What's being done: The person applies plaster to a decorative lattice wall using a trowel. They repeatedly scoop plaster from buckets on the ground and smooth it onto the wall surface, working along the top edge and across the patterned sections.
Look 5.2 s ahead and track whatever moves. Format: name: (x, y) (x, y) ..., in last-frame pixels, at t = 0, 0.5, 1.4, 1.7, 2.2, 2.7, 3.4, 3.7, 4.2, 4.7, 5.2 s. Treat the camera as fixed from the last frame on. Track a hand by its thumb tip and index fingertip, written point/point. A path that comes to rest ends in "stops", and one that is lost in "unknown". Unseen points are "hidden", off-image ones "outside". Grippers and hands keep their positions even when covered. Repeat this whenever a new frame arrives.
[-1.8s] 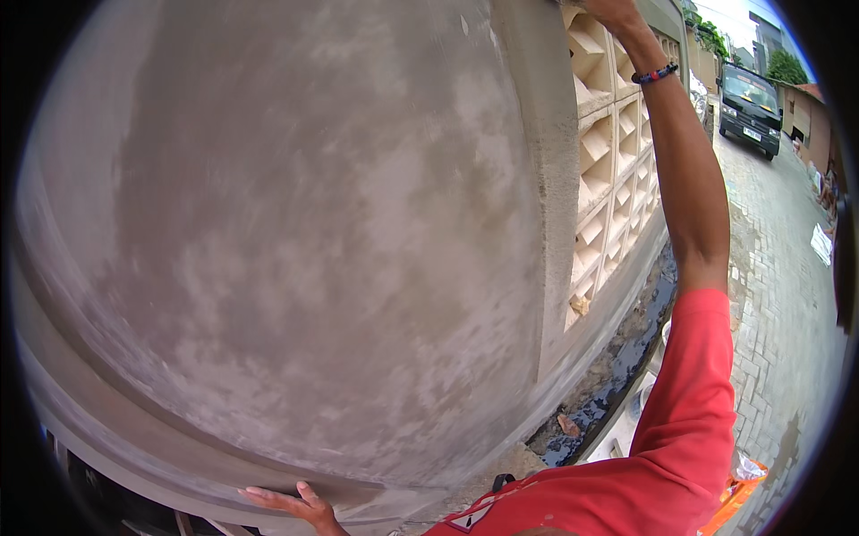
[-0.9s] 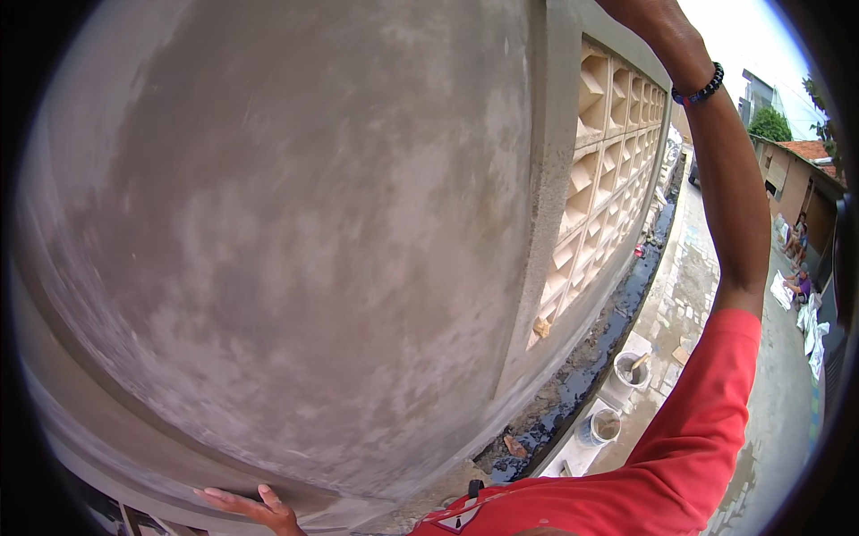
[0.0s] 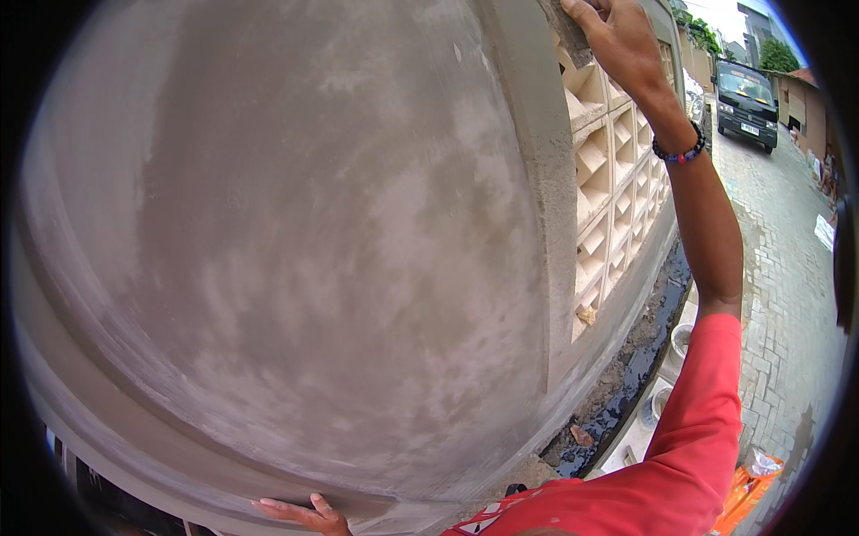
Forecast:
small rectangular plastering trowel: (572, 27) (525, 93) (497, 20) (529, 107) (592, 66) outside outside outside outside (543, 160) (584, 424)
right hand: (572, 1)/outside (540, 93)/(549, 76) (519, 9)/(509, 5) (551, 123)/(542, 118) (600, 59)/(613, 42) outside outside outside outside (553, 185)/(548, 173) (586, 425)/(589, 410)

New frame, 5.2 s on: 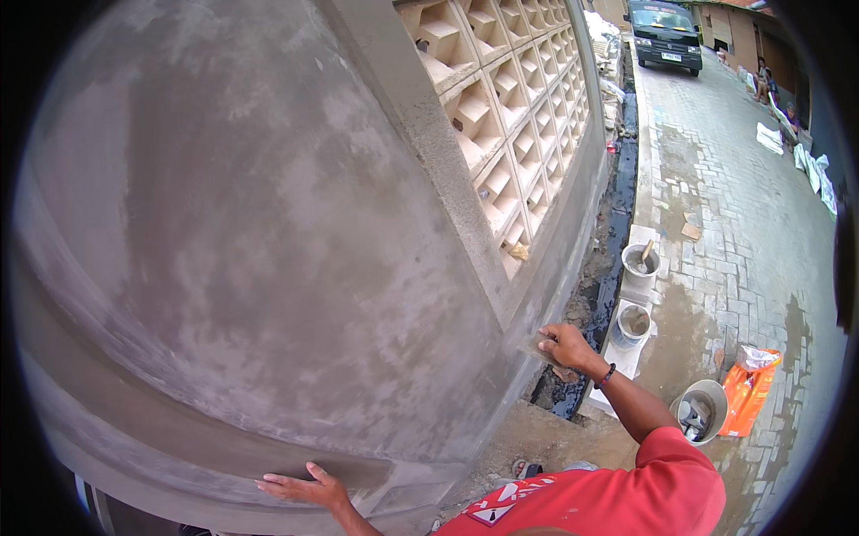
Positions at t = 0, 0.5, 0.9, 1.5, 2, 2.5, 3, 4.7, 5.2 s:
small rectangular plastering trowel: (540, 346) (633, 449) (662, 454) (667, 505) (717, 438) hidden hidden (629, 318) (698, 263)
left hand: (305, 465)/(264, 477) (485, 438)/(480, 417) (520, 449)/(521, 454) (526, 436)/(527, 437) (605, 381)/(602, 381) (620, 368)/(616, 370) (631, 320)/(629, 325) (728, 378)/(726, 383) (684, 396)/(680, 399)
right hand: (541, 346)/(540, 333) (634, 442)/(636, 447) (664, 456)/(668, 451) (670, 501)/(669, 502) (722, 435)/(719, 434) (724, 377)/(719, 380) (672, 259)/(668, 263) (628, 314)/(621, 314) (698, 261)/(696, 259)

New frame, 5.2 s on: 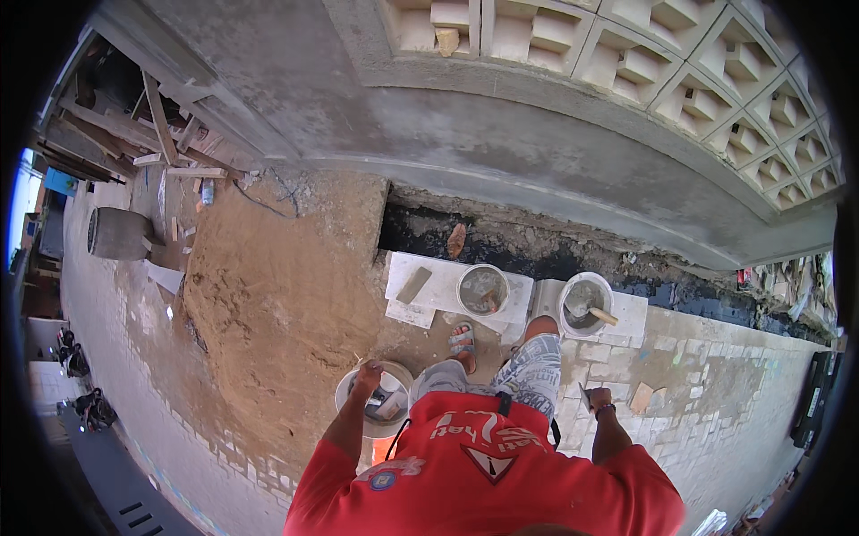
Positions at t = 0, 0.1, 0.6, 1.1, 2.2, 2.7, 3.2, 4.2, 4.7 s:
small rectangular plastering trowel: (587, 398) (592, 415) (625, 269) hidden hidden hidden hidden hidden hidden
left hand: (387, 375)/(386, 370) (381, 342)/(382, 339) (418, 199)/(416, 185) unknown
right hand: (589, 398)/(593, 394) (590, 416)/(591, 414) (624, 277)/(627, 270) unknown

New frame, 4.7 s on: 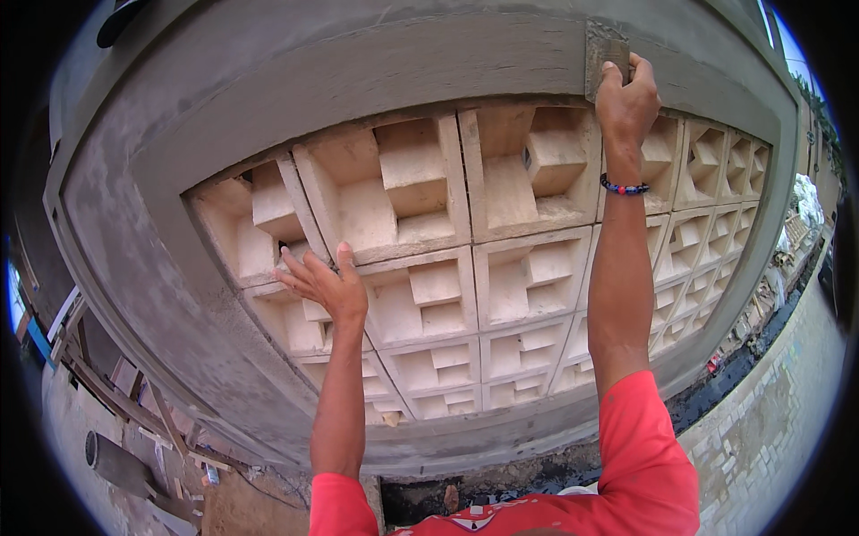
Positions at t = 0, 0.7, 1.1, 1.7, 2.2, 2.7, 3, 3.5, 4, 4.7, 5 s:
small rectangular plastering trowel: (607, 62) (427, 64) (526, 45) (514, 53) (367, 101) (592, 102) (330, 134) (615, 84) (599, 64) (603, 78) (656, 96)
right hand: (606, 64)/(624, 59) (431, 76)/(454, 57) (516, 50)/(538, 38) (509, 58)/(531, 41) (393, 125)/(421, 96) (593, 108)/(612, 104) (350, 149)/(383, 120) (615, 79)/(636, 70) (586, 57)/(607, 45) (611, 89)/(629, 68) (660, 97)/(677, 89)

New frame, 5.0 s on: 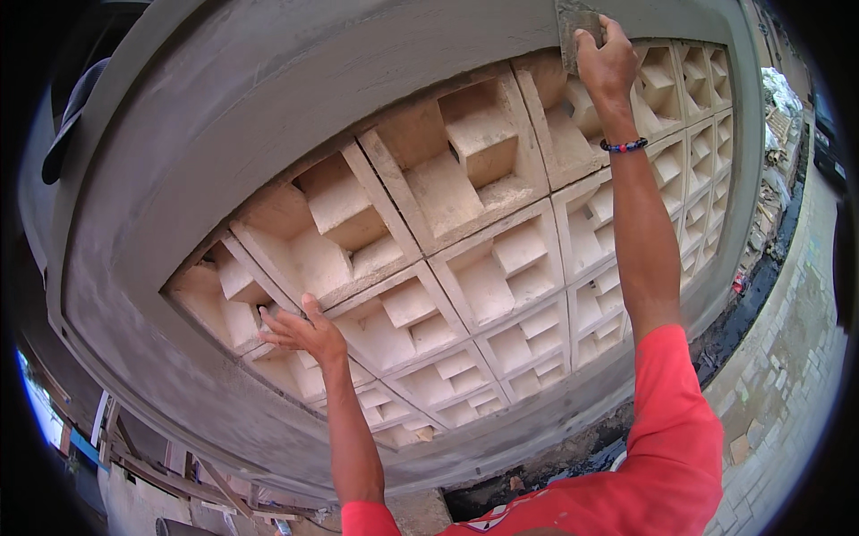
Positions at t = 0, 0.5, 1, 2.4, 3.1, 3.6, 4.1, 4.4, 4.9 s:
small rectangular plastering trowel: (578, 32) (513, 6) (613, 27) (682, 30) (633, 17) (466, 138) (646, 234) (655, 257) (647, 283)
left hand: (306, 296)/(284, 305) (290, 303)/(260, 309) (283, 309)/(253, 314) (280, 310)/(250, 315) (287, 307)/(257, 311) (290, 311)/(248, 311) (527, 82)/(521, 41) (529, 68)/(526, 24) (526, 66)/(529, 27)
right hand: (582, 32)/(599, 17) (532, 22)/(532, 4) (623, 19)/(632, 9) (687, 18)/(695, 16) (633, 10)/outside (500, 152)/(490, 109) (652, 231)/(650, 213) (660, 259)/(660, 242) (651, 282)/(651, 264)

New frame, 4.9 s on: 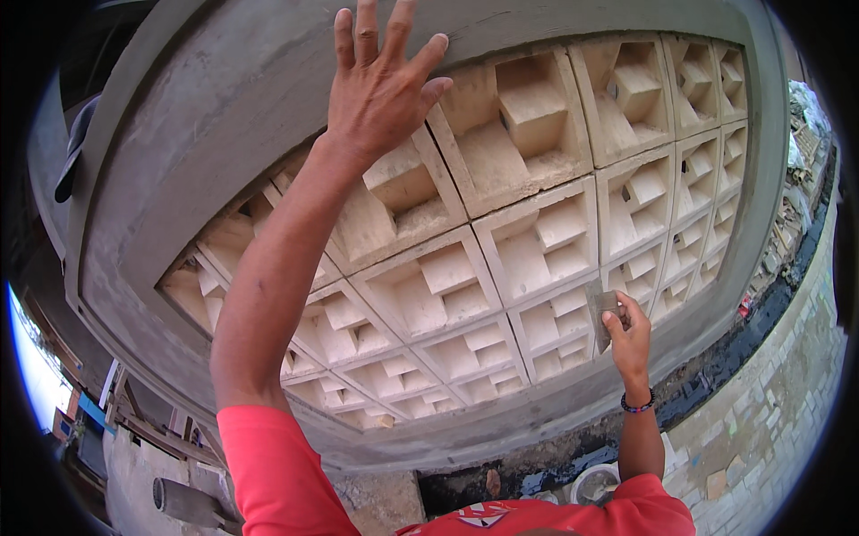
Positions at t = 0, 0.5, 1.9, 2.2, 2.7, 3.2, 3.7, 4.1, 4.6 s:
small rectangular plastering trowel: (603, 315) (594, 319) (582, 334) (589, 175) (499, 56) (574, 76) (271, 168) (585, 53) (343, 160)
left hand: (440, 85)/(441, 39) (479, 175)/(488, 121) (546, 303)/(584, 247) (489, 395)/(525, 350) (364, 450)/(362, 418) (339, 470)/(333, 445) (348, 446)/(345, 424) (348, 472)/(344, 455) (370, 452)/(366, 434)
right hand: (607, 315)/(613, 294) (597, 321)/(603, 300) (583, 335)/(588, 317) (607, 183)/(604, 168) (508, 56)/(520, 59) (566, 79)/(586, 68) (316, 161)/(319, 132) (598, 56)/(599, 55) (369, 146)/(383, 136)

